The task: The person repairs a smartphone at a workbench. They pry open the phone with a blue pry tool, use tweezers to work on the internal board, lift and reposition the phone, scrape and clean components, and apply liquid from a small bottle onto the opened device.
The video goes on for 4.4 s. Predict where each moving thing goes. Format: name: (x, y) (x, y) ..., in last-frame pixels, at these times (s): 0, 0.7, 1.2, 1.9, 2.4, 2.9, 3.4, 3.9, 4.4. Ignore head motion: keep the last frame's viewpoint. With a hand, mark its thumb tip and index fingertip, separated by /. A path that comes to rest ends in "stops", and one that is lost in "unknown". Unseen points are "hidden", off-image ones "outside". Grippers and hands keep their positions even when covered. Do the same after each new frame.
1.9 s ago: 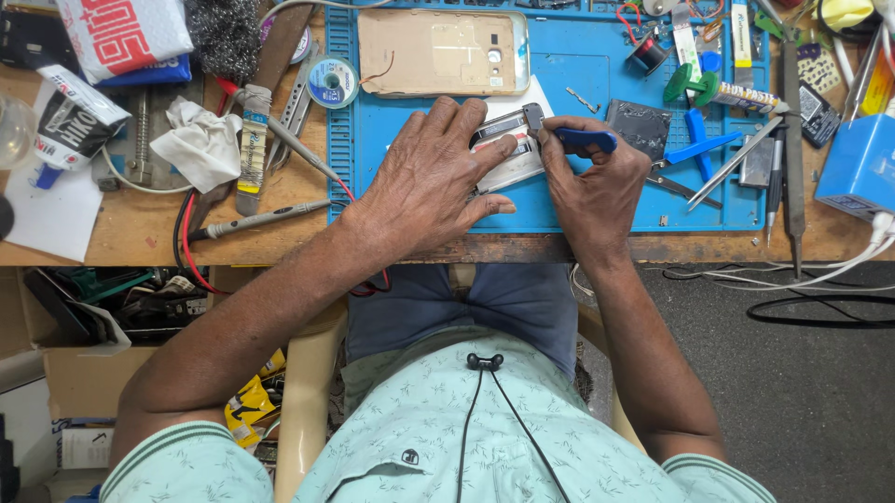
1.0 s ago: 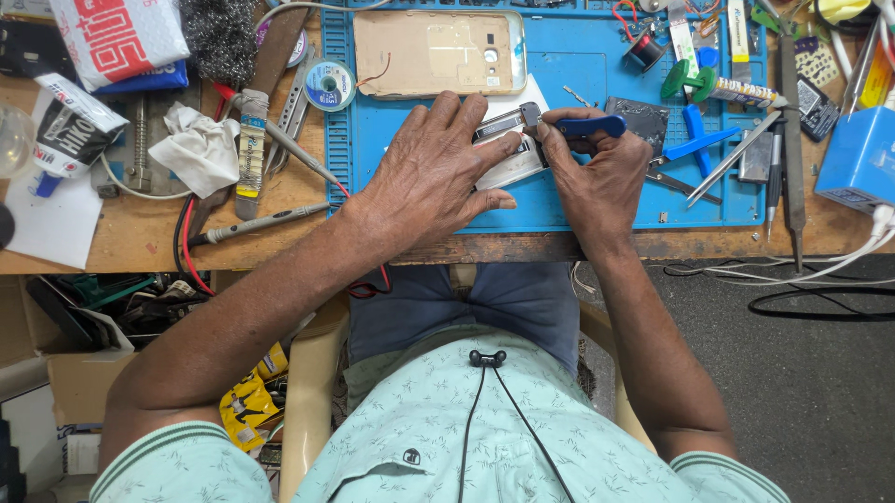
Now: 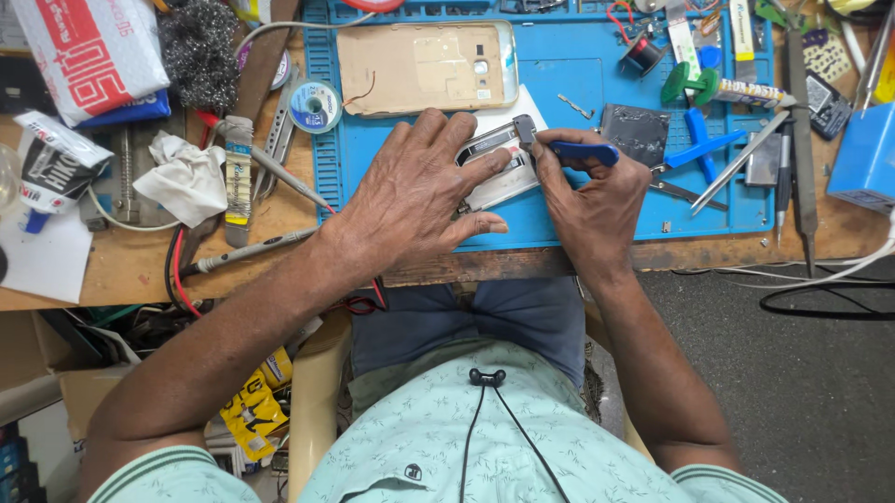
opened white smartphone: (468, 163) (449, 182) (445, 198) (447, 207) (446, 214) (444, 221) (445, 239) (502, 271) (521, 262)
blue-handled blade tool: (576, 151) (556, 170) (555, 182) (555, 188) (556, 190) (553, 198) (552, 208) (658, 236) (769, 276)
left hand: (502, 234)/(506, 150) (485, 250)/(488, 171) (479, 266)/(481, 189) (478, 276)/(480, 199) (479, 282)/(481, 205) (477, 290)/(480, 213) (479, 303)/(479, 229) (530, 249)/(542, 242) (544, 224)/(560, 220)
right hand: (538, 146)/(543, 134) (519, 167)/(522, 155) (514, 181)/(517, 173) (515, 191)/(515, 184) (513, 195)/(516, 188) (512, 207)/(513, 200) (509, 219)/(513, 212) (622, 242)/(633, 234) (733, 283)/(754, 268)

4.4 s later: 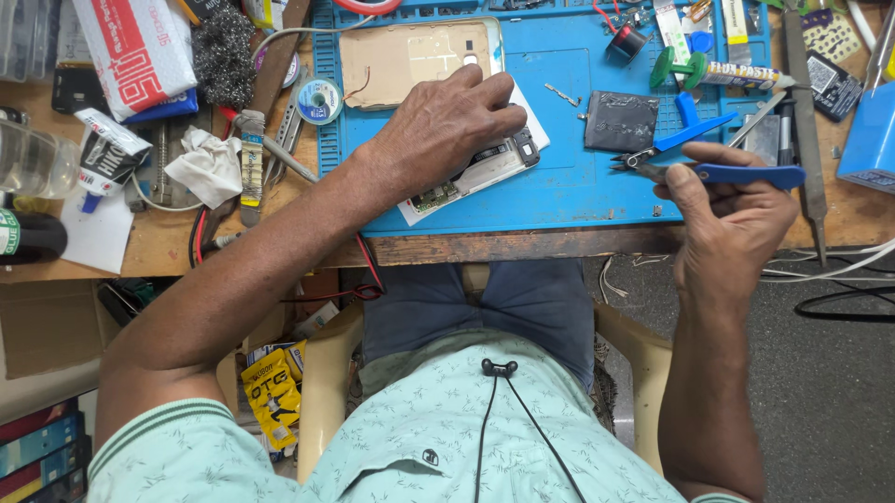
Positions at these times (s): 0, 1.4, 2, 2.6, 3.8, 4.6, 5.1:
opened white smartphone: (468, 165) (411, 204) (393, 178) (344, 168) (352, 173) (373, 196) (391, 194)
blue-handled blade tool: (724, 175) hidden (611, 173) stops
black phone battery: (621, 122) (745, 47) (533, 137) (502, 135) (498, 137) (494, 144) (490, 147)
white rectangular sheet: (464, 154) (470, 150) (452, 138) stops
left hand: (489, 124)/(503, 118) (389, 269)/(352, 188) (240, 185)/(243, 188) (293, 210)/(303, 162) (311, 215)/(332, 176) (321, 232)/(345, 197) (348, 230)/(373, 190)
right hand: (671, 165)/(692, 149) (746, 111)/(693, 75) (446, 219)/(428, 175) (391, 204)/(370, 167) (386, 199)/(367, 171) (407, 243)/(393, 191) (415, 278)/(404, 184)

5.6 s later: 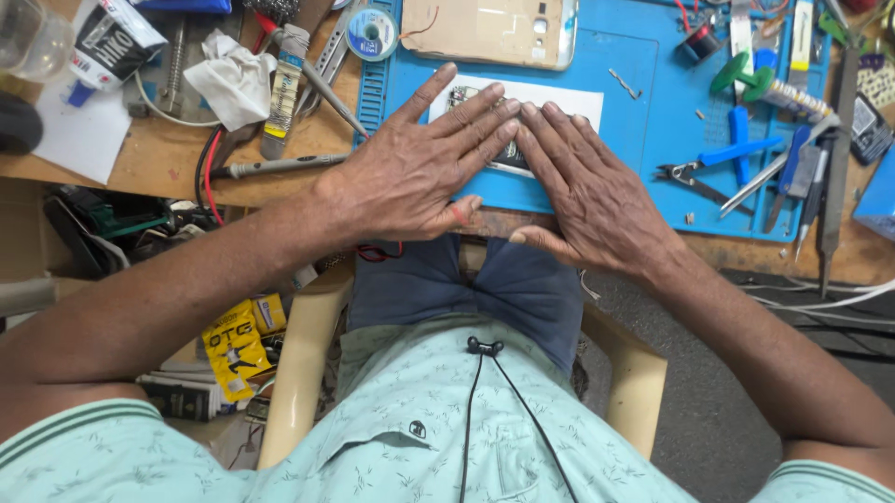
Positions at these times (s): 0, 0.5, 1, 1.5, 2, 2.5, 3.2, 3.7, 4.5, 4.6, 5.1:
opened white smartphone: (512, 134) (509, 140) (511, 134) (506, 123) (520, 138) (561, 106) (541, 155) (542, 159) (537, 160) (533, 156) (520, 157)
black phone battery: (524, 142) (526, 149) (526, 140) (524, 129) (540, 150) (567, 131) (542, 179) (543, 182) (538, 183) (534, 179) (522, 181)
left hand: (473, 199)/(502, 119) (479, 210)/(509, 132) (327, 204)/(329, 218) (348, 231)/(355, 201) (436, 135)/(445, 53) (483, 114)/(484, 62) (525, 121)/(533, 104) (515, 84)/(535, 80) (494, 59)/(492, 53) (515, 102)/(519, 101) (502, 106)/(505, 106)
right hand: (510, 238)/(523, 126) (513, 243)/(531, 139) (513, 202)/(515, 121) (521, 171)/(516, 70) (535, 143)/(520, 67) (588, 120)/(607, 47) (559, 111)/(560, 107) (562, 126)/(565, 119) (555, 122)/(562, 119) (553, 117)/(558, 112) (530, 160)/(531, 142)

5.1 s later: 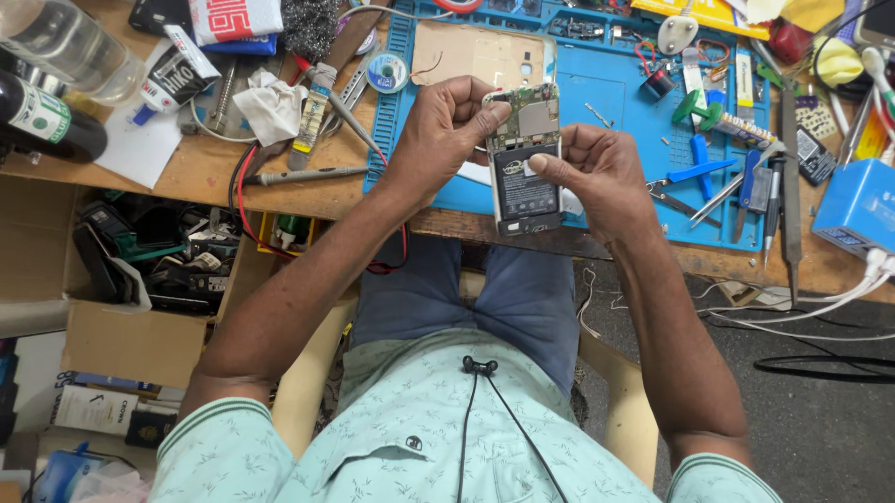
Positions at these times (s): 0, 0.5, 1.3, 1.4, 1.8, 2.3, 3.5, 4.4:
opened white smartphone: (524, 159) (523, 143) (511, 153) (507, 157) (496, 163) (423, 149) (519, 138) (509, 146)
black phone battery: (527, 183) (525, 167) (515, 174) (511, 178) (502, 184) (441, 163) hidden hidden
red rubber band: hidden hidden hidden hidden hidden hidden (543, 73) (533, 112)
left hand: (507, 106)/(509, 110) (516, 157)/(518, 142) (500, 111)/(509, 108) (497, 117)/(506, 111) (476, 119)/(497, 106) (363, 115)/(415, 86) (530, 123)/(530, 98) (528, 138)/(521, 83)
right hand: (535, 163)/(535, 148) (535, 176)/(537, 154) (521, 186)/(524, 171) (519, 191)/(519, 176) (504, 191)/(496, 179) (626, 61)/(644, 59) (548, 86)/(552, 75) (545, 114)/(539, 95)

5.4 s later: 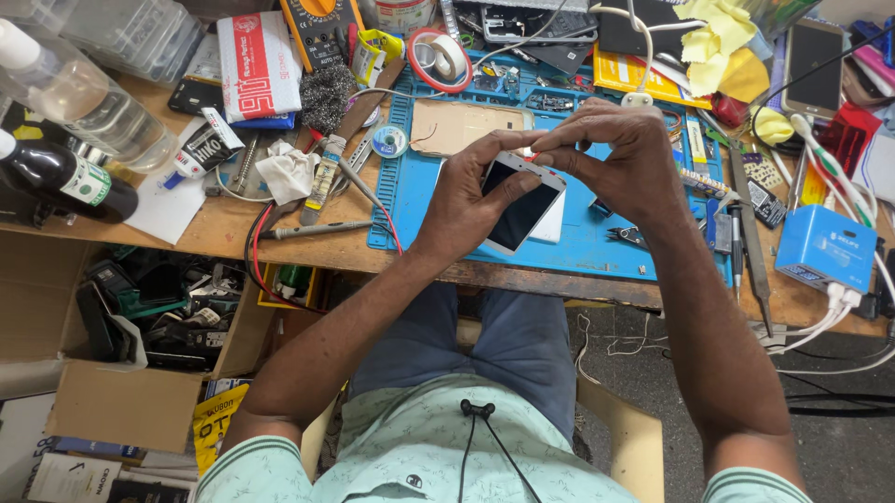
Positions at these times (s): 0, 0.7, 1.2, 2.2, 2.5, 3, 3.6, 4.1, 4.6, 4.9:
opened white smartphone: (516, 203) (502, 194) (466, 167) (468, 168) (464, 164) (353, 70) (383, 119) (489, 239) (500, 244) (453, 184)
red rubber band: (531, 158) (555, 157) (501, 158) (470, 174) (467, 169) (454, 231) (477, 272) (506, 244) (528, 250) (455, 184)
left hand: (539, 182)/(540, 144) (508, 146)/(501, 139) (453, 116)/(449, 108) (446, 101)/(444, 99) (448, 127)/(441, 109) (345, 62)/(367, 60) (367, 133)/(404, 115) (479, 254)/(479, 228) (486, 263)/(487, 236) (459, 200)/(466, 175)
right hand: (541, 160)/(540, 143) (595, 171)/(593, 170) (537, 230)/(536, 218) (479, 230)/(481, 223) (480, 226)/(475, 226) (504, 348)/(518, 338) (659, 296)/(530, 252) (740, 305)/(533, 227) (630, 266)/(528, 217) (577, 252)/(582, 233)

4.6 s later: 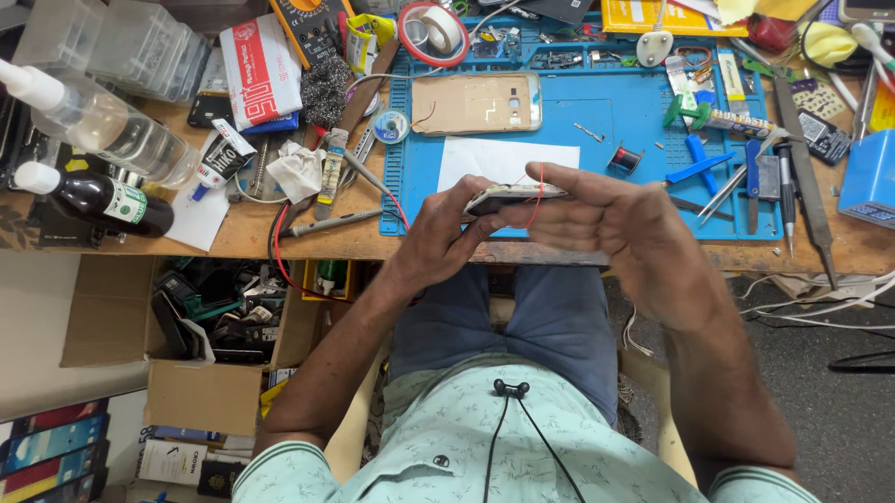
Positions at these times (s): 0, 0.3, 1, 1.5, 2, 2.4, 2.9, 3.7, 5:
opened white smartphone: (515, 198) (458, 142) (454, 151) (448, 155) (451, 147) (451, 139) (473, 132) (483, 165) (515, 206)
black phone battery: hidden hidden hidden hidden hidden hidden hidden (491, 183) (518, 225)
red rubber band: (538, 197) (461, 142) (457, 149) (451, 151) (454, 142) (453, 138) (468, 137) (483, 165) (515, 206)
left hand: (502, 220)/(500, 191) (466, 157)/(472, 131) (446, 153)/(424, 120) (447, 156)/(416, 129) (467, 161)/(412, 126) (457, 146)/(408, 113) (451, 148)/(431, 111) (461, 137)/(464, 119) (491, 163)/(501, 170)
right hand: (635, 189)/(533, 160) (586, 188)/(591, 168) (510, 201)/(526, 187) (517, 189)/(535, 164) (509, 194)/(494, 134) (511, 199)/(501, 138) (508, 187)/(517, 162) (507, 204)/(507, 190) (526, 155)/(529, 153)

